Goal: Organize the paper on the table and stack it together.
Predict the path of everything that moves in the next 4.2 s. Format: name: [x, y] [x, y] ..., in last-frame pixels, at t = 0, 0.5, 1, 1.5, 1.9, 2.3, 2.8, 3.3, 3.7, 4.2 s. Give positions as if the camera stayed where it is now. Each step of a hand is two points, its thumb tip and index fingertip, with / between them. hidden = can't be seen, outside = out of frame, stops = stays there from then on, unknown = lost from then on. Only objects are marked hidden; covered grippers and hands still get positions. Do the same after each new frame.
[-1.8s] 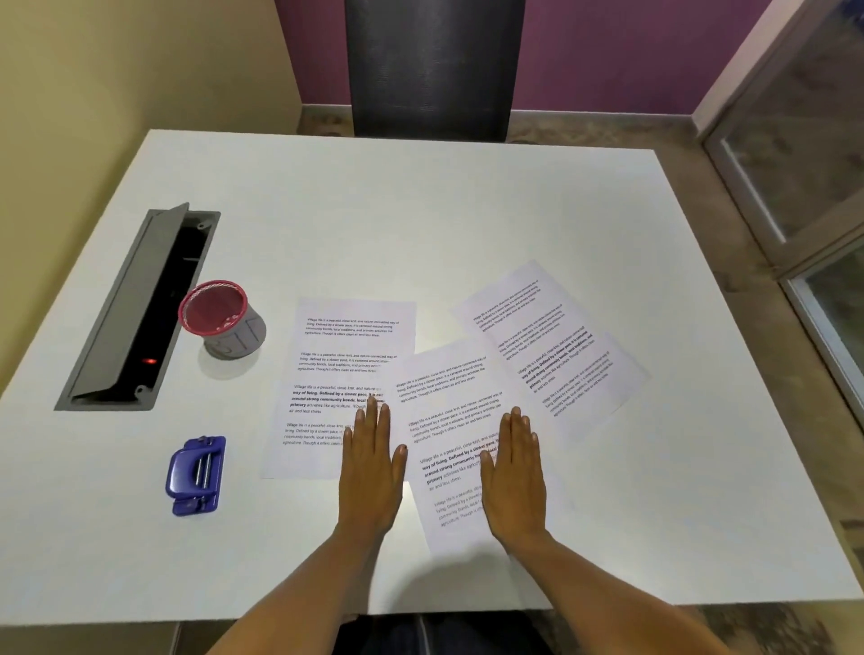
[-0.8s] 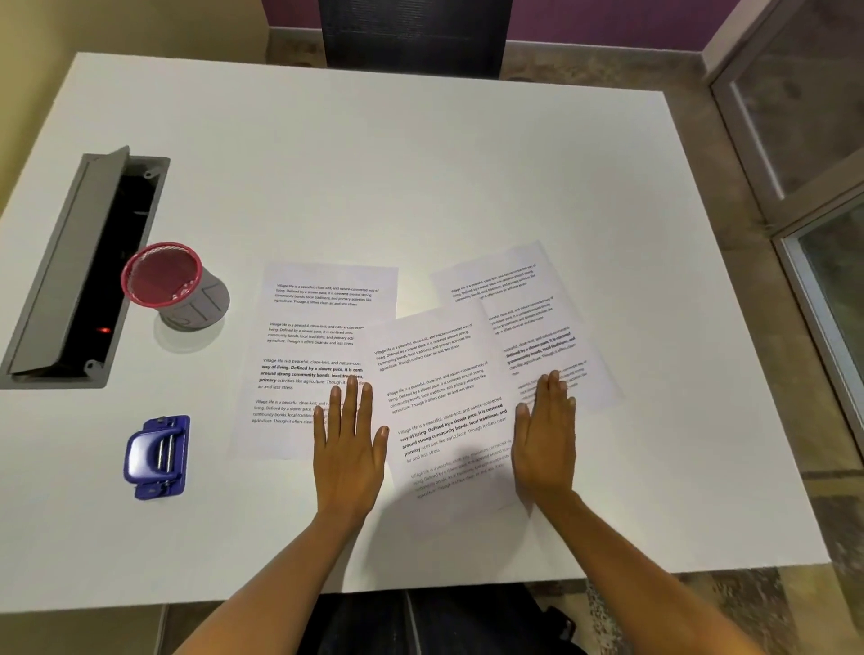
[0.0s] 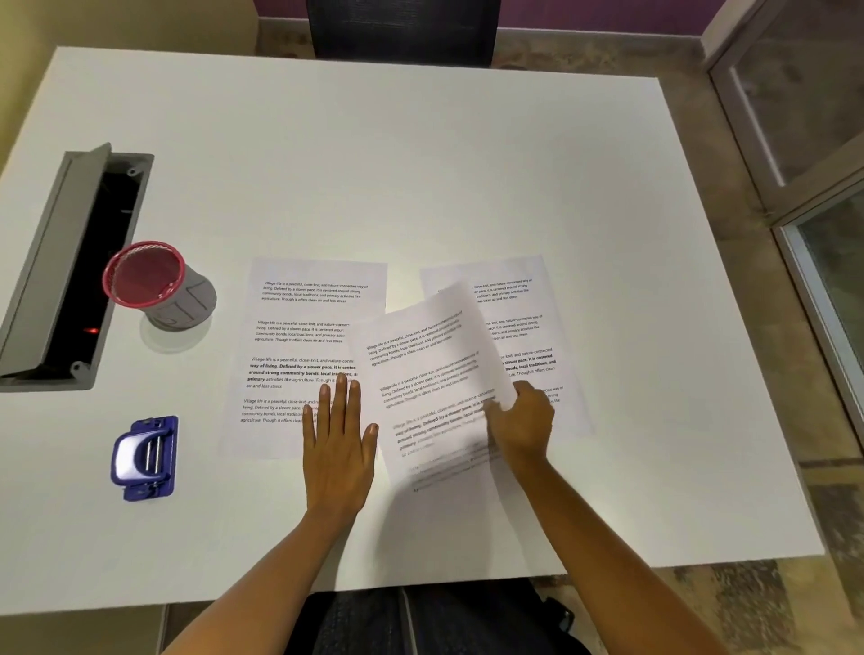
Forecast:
printed white paper sheet: [432, 388] [491, 356] [496, 351] [447, 305] [329, 342] [328, 356] [329, 354] [318, 346] [326, 347] [371, 345]
printed white paper sheet: [520, 338] [520, 315] [520, 285] [520, 250] hidden hidden hidden hidden hidden hidden
printed white paper sheet: [308, 354] [308, 354] [308, 354] [308, 354] hidden hidden hidden hidden hidden [348, 354]
left hand: [365, 425]/[347, 386] [364, 425]/[346, 386] [361, 419]/[348, 382] [230, 397]/[251, 379] [180, 395]/[221, 382] [203, 389]/[243, 384] [258, 405]/[252, 391] [263, 405]/[251, 391] [265, 411]/[254, 393] [274, 376]/[273, 354]
right hand: [487, 400]/[508, 391] [546, 368]/[564, 362] [561, 359]/[570, 348] [506, 338]/[512, 325] [381, 361]/[400, 343] [368, 375]/[394, 359] [354, 387]/[389, 372] [302, 360]/[331, 366] [356, 363]/[355, 355] [437, 364]/[430, 353]

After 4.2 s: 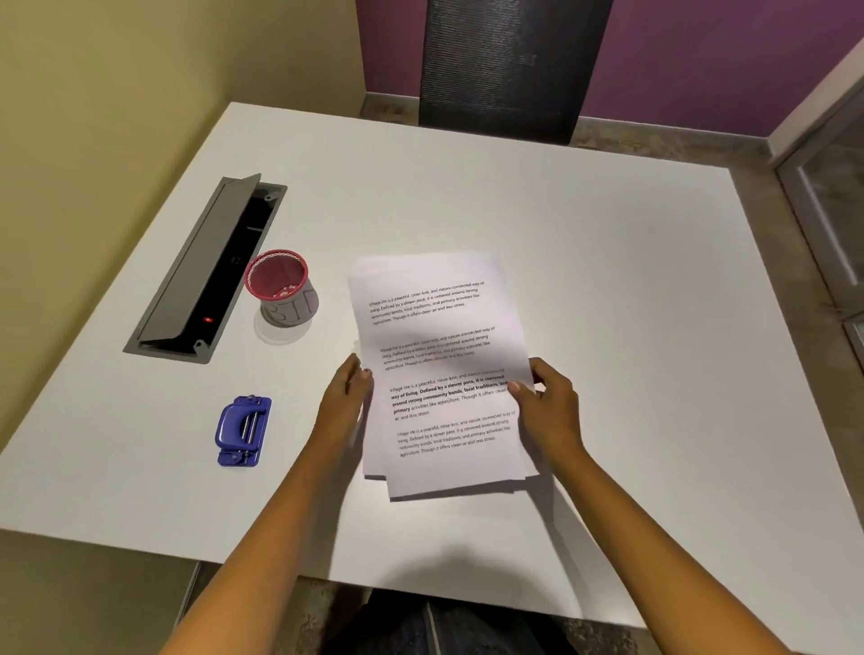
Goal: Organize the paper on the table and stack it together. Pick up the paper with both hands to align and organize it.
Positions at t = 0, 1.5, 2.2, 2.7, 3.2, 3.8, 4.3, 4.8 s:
printed white paper sheet: [440, 367] [517, 350] [514, 352] [520, 349] [484, 297] [503, 354] [514, 348] [516, 355]
left hand: [368, 372]/[366, 356] [427, 347]/[447, 354] [424, 368]/[446, 372] [427, 370]/[448, 376] [428, 353]/[434, 332] [398, 340]/[401, 329] [409, 358]/[413, 344] [421, 355]/[427, 344]
right hand: [512, 384]/[508, 373] [584, 376]/[594, 354] [571, 382]/[582, 361] [572, 388]/[581, 371] [549, 400]/[540, 385] [612, 382]/[607, 372] [594, 390]/[603, 378] [600, 393]/[611, 375]

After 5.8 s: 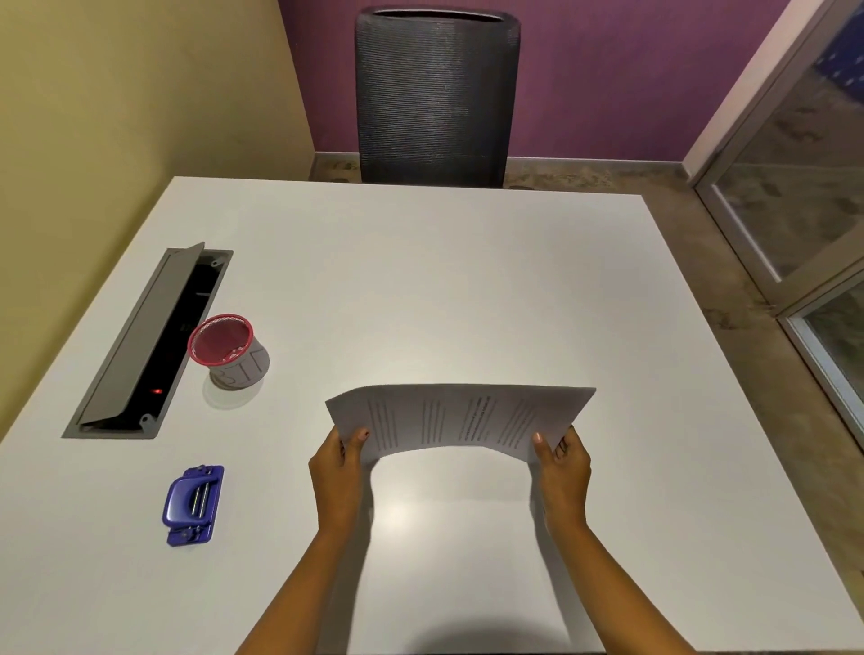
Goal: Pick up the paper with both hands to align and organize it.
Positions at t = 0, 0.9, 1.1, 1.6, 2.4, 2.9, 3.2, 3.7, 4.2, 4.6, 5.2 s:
printed white paper sheet: [458, 416] [451, 373] [449, 370] [458, 360] [459, 378] [460, 379] [460, 380] [462, 376] [427, 339] [414, 355] [434, 369]
left hand: [360, 431]/[367, 435] [359, 428]/[367, 419] [338, 409]/[351, 399] [381, 374]/[393, 358] [383, 398]/[393, 405] [383, 401]/[394, 402] [383, 404]/[394, 407] [382, 406]/[391, 415] [366, 392]/[377, 379] [316, 388]/[302, 372] [334, 398]/[328, 379]
right hand: [537, 435]/[543, 416] [500, 414]/[494, 399] [519, 399]/[511, 382] [528, 380]/[521, 370] [521, 401]/[518, 389] [520, 402]/[516, 390] [520, 404]/[516, 391] [523, 404]/[518, 391] [502, 425]/[506, 410] [529, 407]/[519, 401] [547, 401]/[543, 392]

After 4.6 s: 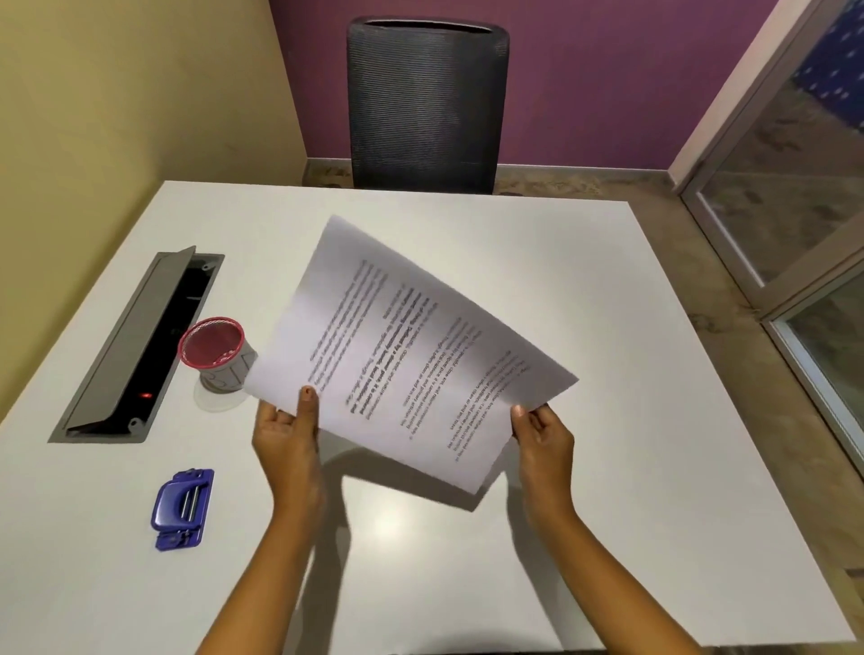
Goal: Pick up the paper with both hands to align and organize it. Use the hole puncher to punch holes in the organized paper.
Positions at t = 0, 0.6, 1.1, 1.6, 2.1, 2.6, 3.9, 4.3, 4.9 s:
printed white paper sheet: [405, 355] [425, 370] [439, 406] [442, 397] [447, 400] [437, 410] [418, 433] [420, 439] [426, 441]
left hand: [307, 388]/[294, 373] [325, 399]/[320, 380] [343, 421]/[344, 402] [352, 420]/[350, 403] [356, 427]/[357, 412] [339, 426]/[345, 421] [354, 512]/[345, 516] [362, 527]/[362, 517] [185, 503]/[191, 487]
right hand: [518, 407]/[508, 401] [536, 400]/[531, 392] [532, 422]/[533, 408] [532, 421]/[534, 408] [533, 425]/[537, 411] [538, 424]/[538, 418] [480, 456]/[478, 448] [489, 468]/[484, 461] [490, 463]/[490, 463]

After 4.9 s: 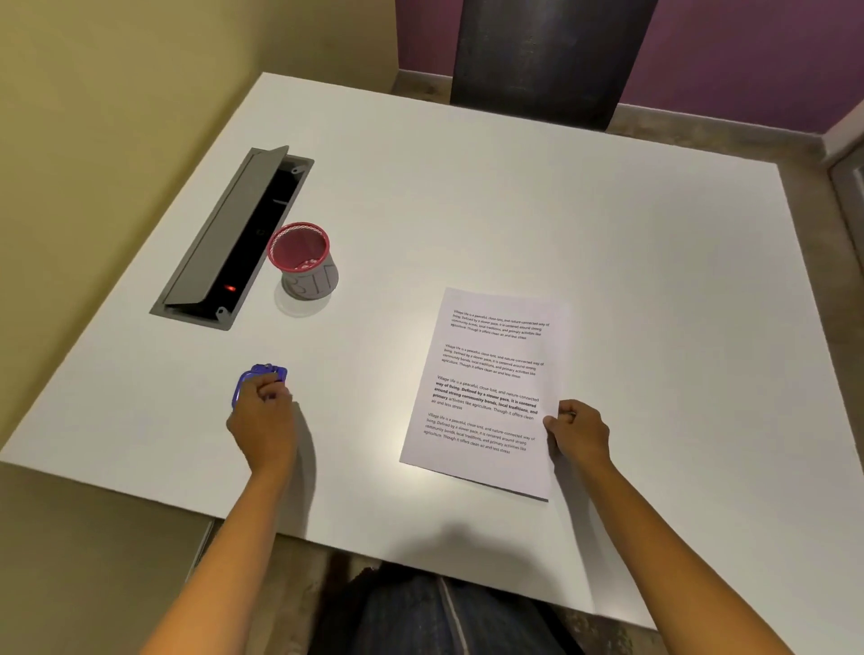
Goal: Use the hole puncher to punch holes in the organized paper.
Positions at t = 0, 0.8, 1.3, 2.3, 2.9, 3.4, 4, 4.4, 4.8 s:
printed white paper sheet: [491, 388] [489, 389] [490, 385] [478, 378] [465, 379] stops
blue hole puncher: [258, 388] [341, 381] [398, 366] stops
left hand: [265, 393]/[270, 381] [335, 372]/[338, 378] [386, 359]/[389, 363] [389, 355]/[385, 357] stops
right hand: [554, 424]/[556, 424] [552, 423]/[554, 423] [550, 423]/[553, 421] [538, 415]/[537, 408] [523, 412]/[526, 405] [523, 414]/[521, 407] [521, 420]/[524, 419] stops

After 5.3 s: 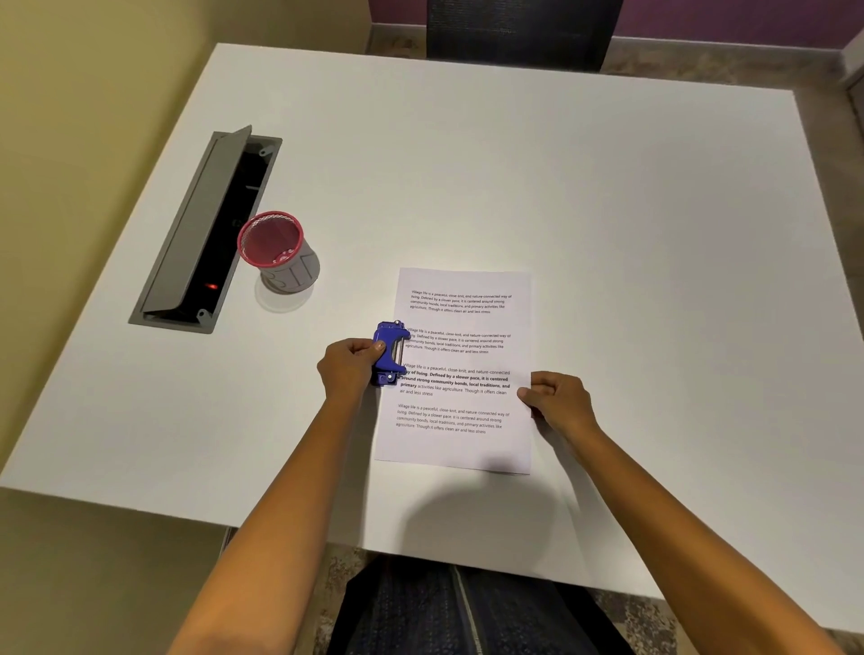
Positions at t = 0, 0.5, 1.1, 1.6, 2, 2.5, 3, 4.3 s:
left hand: [378, 345]/[375, 348] [379, 345]/[374, 346] [382, 343]/[377, 348] [379, 344]/[366, 357] [371, 350]/[357, 352] [373, 353]/[360, 352] [373, 355]/[364, 353] [370, 347]/[379, 345]
right hand: [524, 397]/[522, 398] [530, 387]/[527, 382] [527, 388]/[527, 385] [527, 387]/[529, 390] [529, 390]/[541, 397] [527, 389]/[538, 395] [526, 388]/[531, 391] [536, 403]/[538, 410]

